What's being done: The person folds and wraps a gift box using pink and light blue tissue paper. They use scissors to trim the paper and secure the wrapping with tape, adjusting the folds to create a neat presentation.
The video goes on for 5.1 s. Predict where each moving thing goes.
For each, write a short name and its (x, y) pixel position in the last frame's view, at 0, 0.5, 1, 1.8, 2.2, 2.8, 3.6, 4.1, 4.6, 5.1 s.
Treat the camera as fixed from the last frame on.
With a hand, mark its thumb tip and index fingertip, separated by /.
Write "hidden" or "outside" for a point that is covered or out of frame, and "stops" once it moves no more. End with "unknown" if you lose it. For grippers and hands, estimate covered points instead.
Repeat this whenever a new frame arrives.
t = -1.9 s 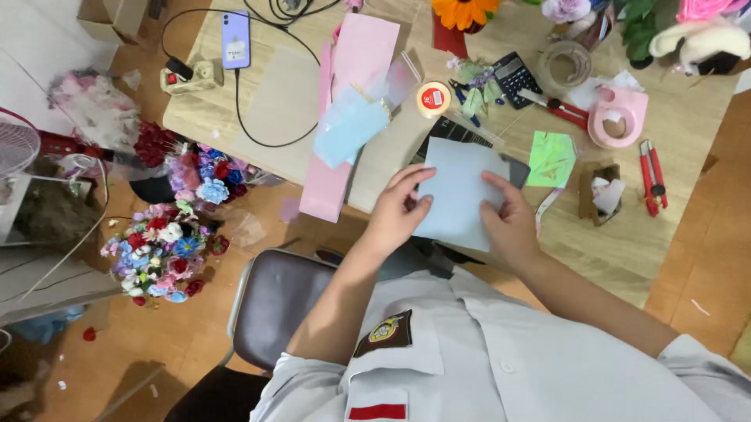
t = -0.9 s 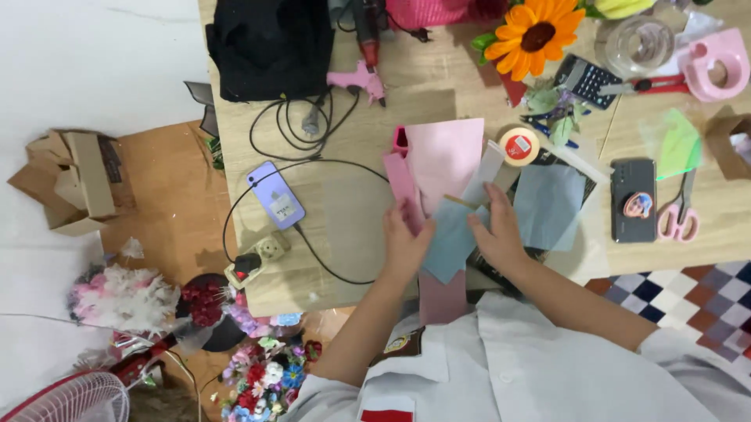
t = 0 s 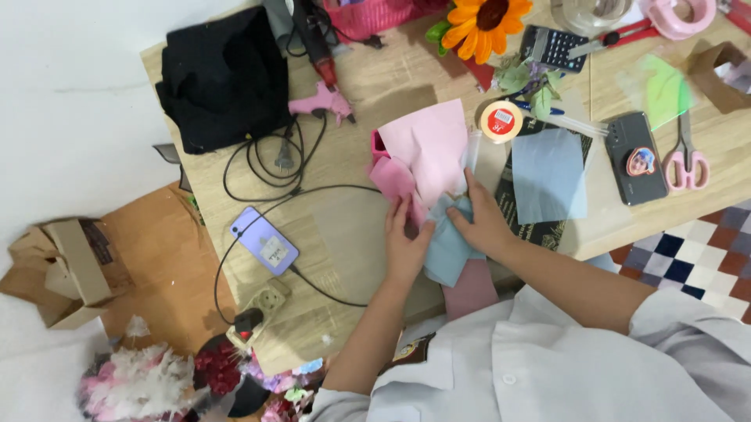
folded blue paper with gold edge: (449, 243) (453, 230) (450, 222) (451, 228) (451, 229) (454, 231) (456, 236) (421, 208) (422, 208) (436, 225)
pink paper-wrapped gift: (437, 193) (439, 192) (438, 186) (438, 181) (434, 176) (440, 186) (442, 189) (419, 170) (423, 178) (429, 199)
left hand: (433, 217)/(408, 190) (433, 212)/(409, 183) (434, 207)/(409, 179) (432, 208)/(407, 185) (423, 204)/(406, 183) (425, 211)/(409, 189) (432, 209)/(411, 183) (399, 206)/(381, 180) (400, 211)/(386, 180) (405, 208)/(387, 186)
right hand: (451, 208)/(469, 166) (451, 203)/(467, 158) (452, 201)/(469, 155) (450, 197)/(467, 152) (449, 191)/(465, 153) (455, 195)/(469, 157) (453, 193)/(471, 155) (457, 183)/(441, 149) (455, 184)/(456, 153) (459, 187)/(444, 159)

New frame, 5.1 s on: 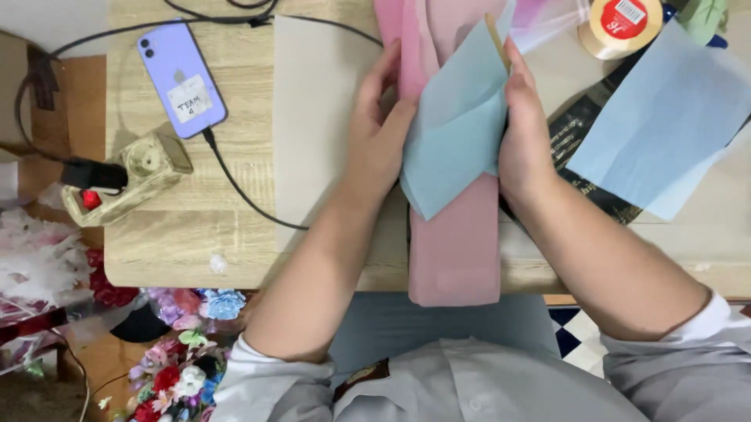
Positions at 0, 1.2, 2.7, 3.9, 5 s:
light blue square paper sheet: (663, 121) (663, 121) (663, 121) outside (713, 183)
folded blue paper with gold edge: (455, 123) (448, 139) (489, 146) (517, 119) (496, 159)
pink paper-wrapped gift: (452, 105) (456, 107) (481, 85) stops
black paper with gold lettering: (593, 141) (593, 141) (593, 141) (593, 141) (676, 231)
left hand: (409, 100)/(392, 51) (389, 110)/(389, 63) (478, 162)/(449, 91) (591, 184)/(623, 153) (621, 263)/(665, 229)
right hand: (520, 77)/(503, 43) (514, 98)/(507, 57) (655, 70)/(507, 51) (702, 208)/(715, 185) outside

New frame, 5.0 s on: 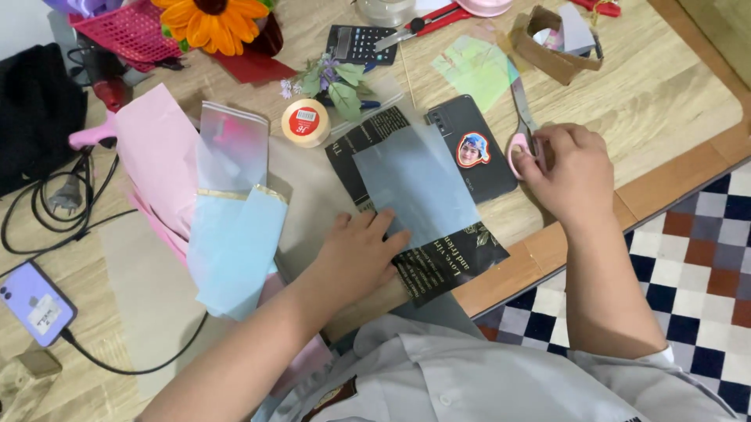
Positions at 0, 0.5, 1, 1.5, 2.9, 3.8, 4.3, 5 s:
light blue square paper sheet: (417, 184) (391, 183) (381, 183) (386, 191) stops
folded blue paper with gold edge: (238, 249) (238, 249) (238, 249) (238, 249) (200, 240) (186, 214) (187, 215) (183, 221)
pink paper-wrapped gift: (188, 205) (188, 205) (188, 205) (188, 205) (188, 205) (212, 251) (211, 251) (229, 248)
pink-handled scissors: (524, 127) (552, 140) (432, 199) (419, 204) (353, 233) stops
black paper with gold lettering: (428, 223) (419, 213) (403, 217) (399, 207) stops
left hand: (391, 269)/(404, 230) (383, 272)/(391, 227) (379, 273)/(390, 235) (375, 282)/(387, 237) (228, 299)/(162, 288) (151, 256)/(158, 256) (143, 255)/(154, 249) (135, 259)/(143, 254)
right hand: (520, 154)/(536, 134) (548, 169)/(565, 138) (440, 227)/(449, 193) (431, 236)/(428, 210) (227, 246)/(211, 229) (194, 285)/(187, 259) (198, 280)/(185, 262) (215, 274)/(207, 257)

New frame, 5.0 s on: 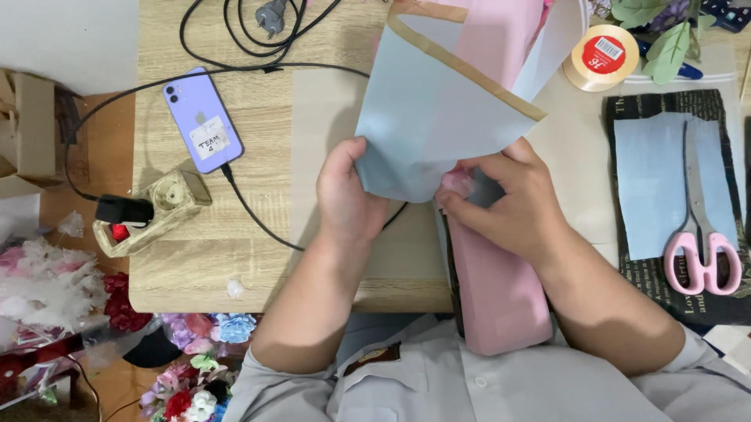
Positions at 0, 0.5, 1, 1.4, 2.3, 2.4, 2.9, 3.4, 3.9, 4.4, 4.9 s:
folded blue paper with gold edge: (434, 111) (392, 90) (434, 104) (569, 138) (598, 207) (602, 207) (591, 222) (592, 229) (584, 218) (572, 215) (559, 201)
pink paper-wrapped gift: (487, 170) (483, 155) (488, 160) (474, 132) (467, 131) (466, 132) (467, 132) (468, 135) (466, 135) (469, 140) (469, 140)
left hand: (365, 131)/(379, 130) (339, 131)/(355, 129) (347, 139)/(390, 115) (489, 268)/(435, 151) (466, 192)/(454, 193) (465, 192)/(456, 193) (463, 188)/(453, 195) (462, 190)/(451, 198) (458, 187)/(448, 195) (452, 182)/(442, 190) (442, 180)/(432, 191)
right hand: (448, 191)/(456, 168) (444, 194)/(447, 167) (463, 183)/(465, 179) (463, 189)/(475, 172) (484, 185)/(482, 174) (484, 191)/(481, 180) (492, 198)/(484, 192) (489, 202)/(483, 188) (485, 176)/(486, 163) (486, 154)/(492, 145) (492, 145)/(502, 141)

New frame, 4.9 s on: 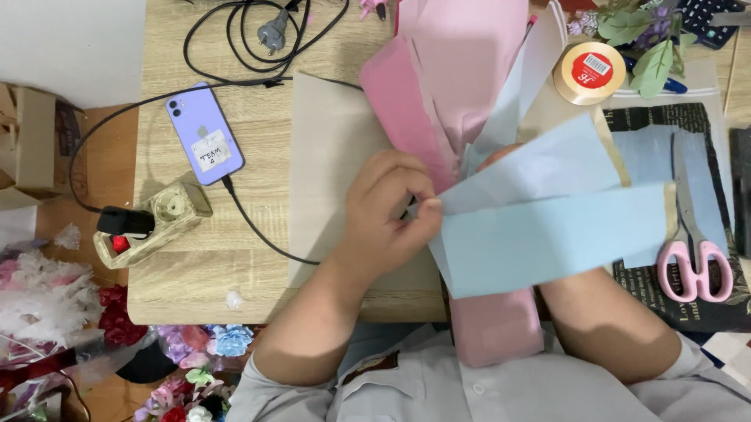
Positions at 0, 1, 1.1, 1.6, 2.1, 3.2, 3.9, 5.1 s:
folded blue paper with gold edge: (552, 213) (491, 179) (489, 173) (494, 169) (490, 172) stops
left hand: (439, 194)/(430, 204) (432, 193)/(427, 198) (428, 184)/(425, 182) (458, 195)/(447, 183) (467, 210)/(451, 193) (456, 215)/(450, 218) (463, 200)/(444, 177) (459, 202)/(455, 208)
right hand: (488, 159)/(497, 154) (472, 199)/(478, 183) (465, 197)/(470, 187) (459, 192)/(462, 194) (461, 192)/(462, 194) (466, 206)/(465, 213) (473, 199)/(470, 208) (465, 201)/(484, 177)

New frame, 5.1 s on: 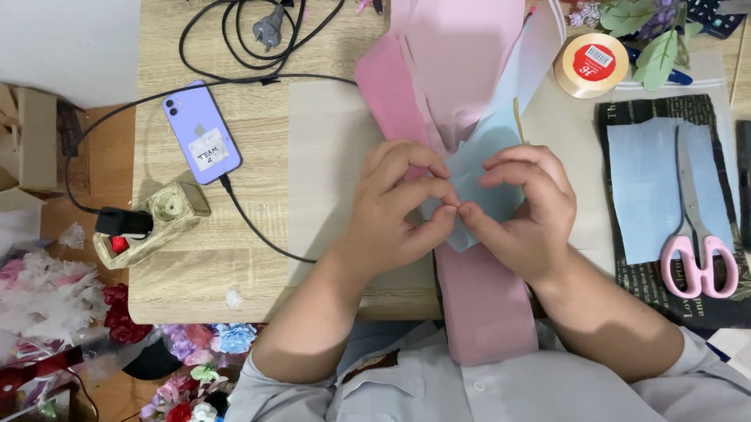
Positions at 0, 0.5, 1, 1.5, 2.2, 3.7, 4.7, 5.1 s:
folded blue paper with gold edge: (481, 170) (479, 170) (478, 167) (480, 167) (480, 164) (468, 183) (443, 176) (462, 177)
left hand: (454, 197)/(450, 202) (459, 200)/(456, 202) (462, 199)/(459, 205) (463, 203)/(464, 207) (463, 197)/(459, 199) (341, 288)/(328, 292) (242, 313)/(225, 310) (255, 305)/(219, 298)
right hand: (461, 196)/(480, 171) (464, 197)/(469, 197) (474, 189)/(475, 192) (475, 192)/(479, 200) (474, 197)/(476, 203) (426, 223)/(440, 219) (422, 195)/(428, 198) (424, 197)/(428, 195)

